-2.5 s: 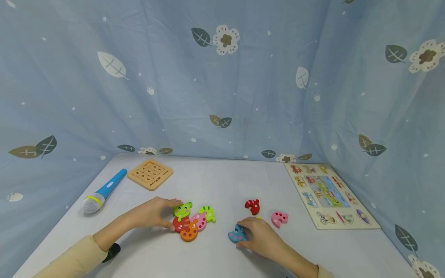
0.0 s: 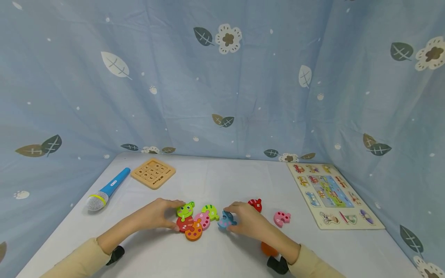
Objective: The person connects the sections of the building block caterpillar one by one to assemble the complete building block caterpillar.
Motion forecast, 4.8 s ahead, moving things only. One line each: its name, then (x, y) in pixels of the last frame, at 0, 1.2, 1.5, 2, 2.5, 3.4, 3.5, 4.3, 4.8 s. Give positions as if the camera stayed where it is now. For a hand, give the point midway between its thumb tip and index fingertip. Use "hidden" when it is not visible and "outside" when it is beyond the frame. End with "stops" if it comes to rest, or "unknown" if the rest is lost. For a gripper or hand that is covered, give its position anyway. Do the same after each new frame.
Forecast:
right hand: (223, 223) (217, 220) (217, 220) (216, 222) (217, 222) (225, 220) (227, 220) (253, 224) (262, 230)

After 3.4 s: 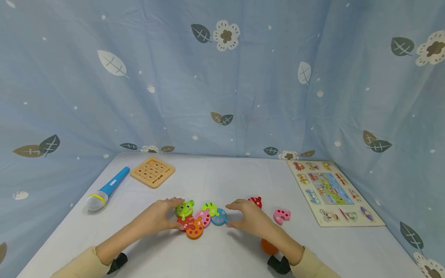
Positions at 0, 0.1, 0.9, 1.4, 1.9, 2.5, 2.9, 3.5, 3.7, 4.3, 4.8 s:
yellow caterpillar block: (260, 220) (260, 220) (260, 220) (260, 220) (262, 223) (261, 224) (259, 224) (250, 225) (245, 225) (233, 230) (230, 230)
right hand: (224, 219) (227, 219) (252, 222) (262, 228) (264, 234) (264, 235) (263, 234) (254, 232) (250, 232) (237, 234) (234, 232)

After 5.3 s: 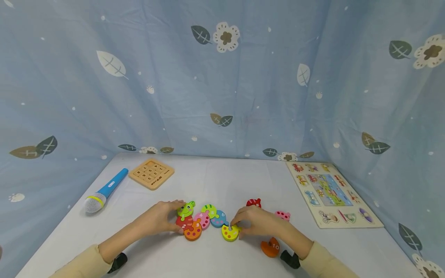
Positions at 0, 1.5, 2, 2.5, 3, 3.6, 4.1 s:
right hand: (233, 234) (229, 239) (229, 238) (231, 234) (230, 229) (229, 227) (228, 225)

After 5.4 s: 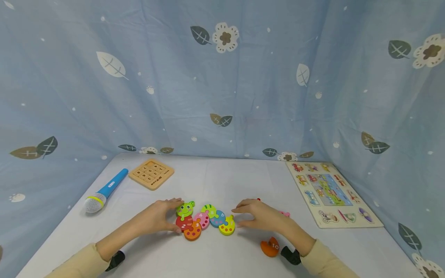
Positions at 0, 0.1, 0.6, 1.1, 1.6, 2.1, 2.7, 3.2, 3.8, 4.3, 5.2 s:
red caterpillar block: (258, 199) (258, 199) (258, 199) (258, 199) (255, 205) (253, 205) (250, 205) (246, 207) (239, 209) (236, 212) (235, 215)
right hand: (234, 222) (236, 222) (245, 220) (254, 213) (254, 209) (252, 209) (248, 210) (244, 212) (239, 214) (235, 216) (233, 219)

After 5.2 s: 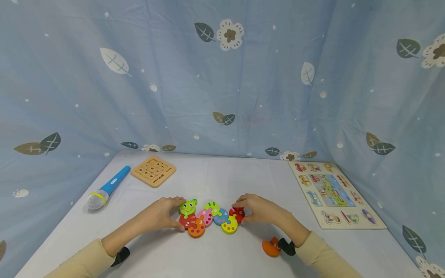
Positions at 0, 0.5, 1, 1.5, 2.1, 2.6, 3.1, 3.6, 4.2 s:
pink caterpillar block: (282, 220) (282, 220) (282, 220) (282, 220) (282, 220) (283, 217) (281, 217) (273, 219) (264, 218)
right hand: (235, 218) (235, 219) (239, 218) (256, 218) (276, 220) (282, 219) (281, 220) (272, 222) (262, 220)

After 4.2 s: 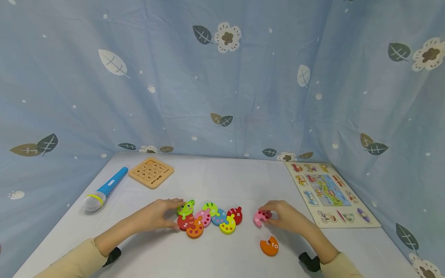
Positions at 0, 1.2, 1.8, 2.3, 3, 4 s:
pink caterpillar block: (261, 217) (245, 202) (242, 202) (242, 204) stops
right hand: (260, 220) (243, 205) (241, 206) (240, 208) (242, 211) (241, 212)

